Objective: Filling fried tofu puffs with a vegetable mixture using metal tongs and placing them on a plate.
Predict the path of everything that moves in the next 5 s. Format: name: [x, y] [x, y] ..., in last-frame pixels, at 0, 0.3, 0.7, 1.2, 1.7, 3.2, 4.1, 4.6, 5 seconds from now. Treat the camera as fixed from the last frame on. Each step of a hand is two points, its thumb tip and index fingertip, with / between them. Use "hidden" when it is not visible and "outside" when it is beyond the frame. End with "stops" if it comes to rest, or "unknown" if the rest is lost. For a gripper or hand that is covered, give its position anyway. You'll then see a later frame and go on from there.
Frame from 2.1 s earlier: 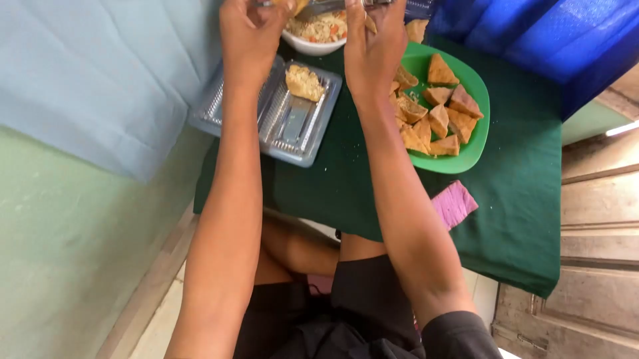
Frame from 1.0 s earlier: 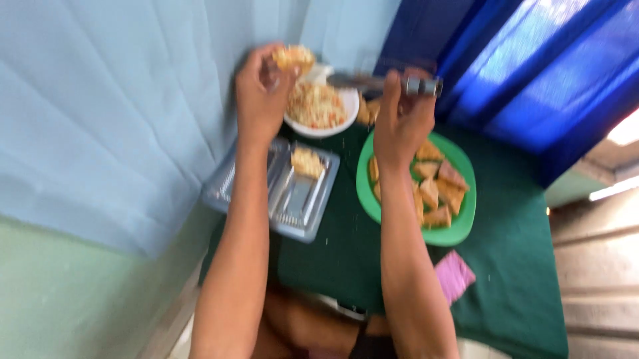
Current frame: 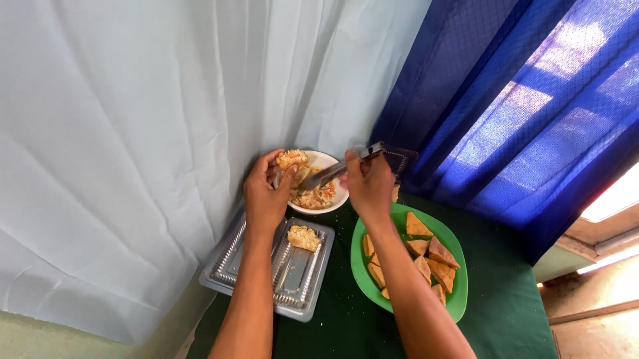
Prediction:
metal tongs: [340, 168] [332, 150] [353, 156] [324, 167] [353, 166] [343, 147] [371, 148] [358, 136] [368, 151]
right hand: [346, 154]/[351, 163] [334, 140]/[345, 143] [357, 142]/[368, 143] [317, 163]/[326, 158] [357, 153]/[373, 163] [347, 130]/[360, 141] [378, 132]/[381, 133] [362, 121]/[370, 123] [373, 134]/[377, 136]

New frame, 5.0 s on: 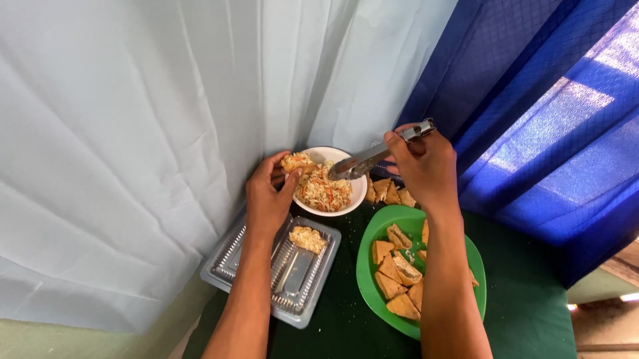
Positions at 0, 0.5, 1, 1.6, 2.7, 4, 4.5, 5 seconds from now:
metal tongs: [380, 152] [372, 156] [378, 147] [384, 152] [378, 151] [377, 152] [376, 154] [338, 166]
right hand: [386, 133]/[393, 136] [379, 135]/[380, 142] [387, 126]/[389, 131] [388, 136]/[391, 137] [384, 135]/[387, 143] [382, 143]/[387, 135] [380, 144]/[387, 141] [340, 162]/[345, 154]

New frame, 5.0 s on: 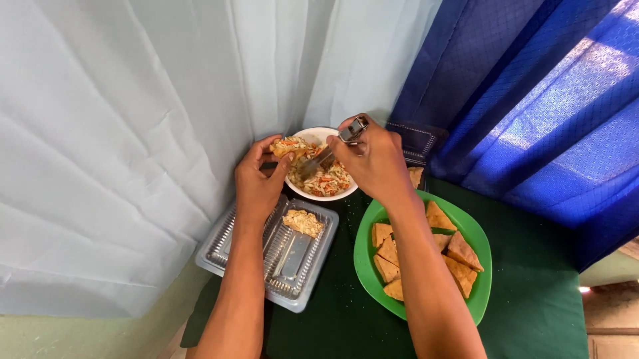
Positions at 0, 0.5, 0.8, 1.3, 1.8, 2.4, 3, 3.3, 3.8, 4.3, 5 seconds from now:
metal tongs: [332, 149] [347, 141] [361, 135] [381, 131] [401, 120] [358, 127] [381, 119] [361, 128] [352, 128] [356, 131] [386, 125]
left hand: [291, 154]/[279, 137] [290, 155]/[278, 137] [289, 156]/[277, 138] [292, 159]/[282, 137] [297, 163]/[286, 143] [294, 161]/[282, 142] [295, 158]/[287, 135] [299, 161]/[290, 134] [297, 157]/[288, 134] [298, 160]/[292, 140] [298, 159]/[288, 137]
right hand: [334, 144]/[340, 135] [349, 131]/[358, 124] [372, 128]/[372, 119] [378, 125]/[387, 113] [405, 111]/[410, 101] [357, 127]/[365, 112] [389, 113]/[395, 97] [364, 125]/[371, 106] [377, 109]/[377, 117] [379, 112]/[382, 124] [395, 110]/[399, 108]

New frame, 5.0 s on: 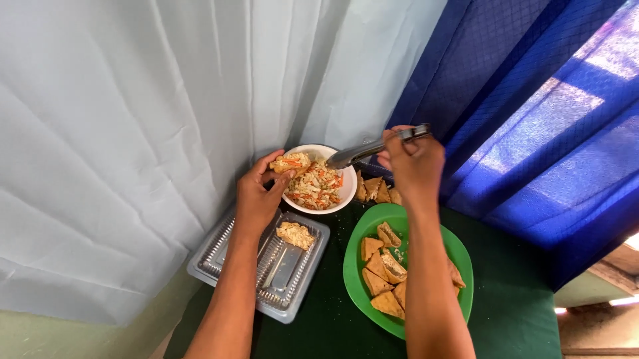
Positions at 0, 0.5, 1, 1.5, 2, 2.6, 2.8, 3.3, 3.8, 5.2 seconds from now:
metal tongs: [377, 146] [368, 149] [369, 141] [377, 136] [345, 151] [362, 147] [366, 143] [354, 150] [372, 142] [382, 141]
right hand: [386, 132]/[390, 131] [374, 137]/[378, 136] [386, 124]/[388, 120] [400, 120]/[400, 120] [368, 135]/[369, 146] [383, 130]/[384, 141] [386, 124]/[388, 124] [371, 130]/[374, 129] [392, 123]/[392, 122] [410, 124]/[410, 136]

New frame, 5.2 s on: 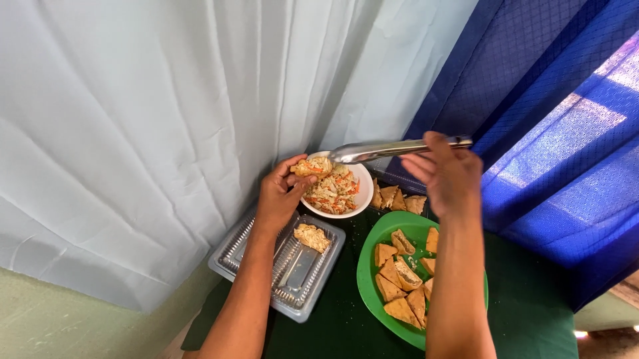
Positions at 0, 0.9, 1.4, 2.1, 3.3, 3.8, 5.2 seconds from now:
metal tongs: [399, 149] [397, 156] [361, 164] [369, 185] [369, 199] stops
stuffed fried tofu puff: [312, 168] [310, 169] [311, 168] [316, 173] [297, 260] [303, 254] [307, 254]
left hand: [318, 181]/[309, 156] [319, 181]/[310, 158] [318, 179]/[309, 157] [320, 183]/[312, 161] [292, 269]/[295, 244] [296, 261]/[294, 235] [324, 223]/[332, 229]
right hand: [427, 133]/[428, 145] [420, 139]/[422, 153] [365, 156]/[373, 158] [375, 189]/[391, 178] [327, 248]/[322, 237] [310, 275]/[316, 259] [371, 224]/[367, 234]

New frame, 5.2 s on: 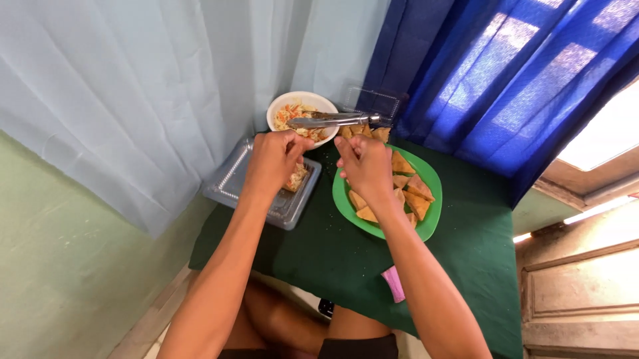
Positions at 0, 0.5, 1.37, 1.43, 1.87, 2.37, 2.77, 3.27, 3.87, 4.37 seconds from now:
left hand: [301, 145]/[308, 150] [276, 87]/[285, 84] [301, 117]/[310, 102] [302, 120]/[311, 106] [294, 121]/[305, 117] [257, 156]/[241, 185] [245, 172]/[229, 192] [217, 208]/[222, 192] [202, 227]/[206, 205] [248, 203]/[258, 182]
right hand: [341, 143]/[339, 153] [295, 93]/[296, 70] [382, 37]/[362, 39] [382, 41]/[363, 44] [343, 70]/[335, 77] [287, 135]/[312, 150] [290, 155]/[292, 148] [243, 255]/[238, 263] [235, 308]/[234, 313] [275, 279]/[263, 274]

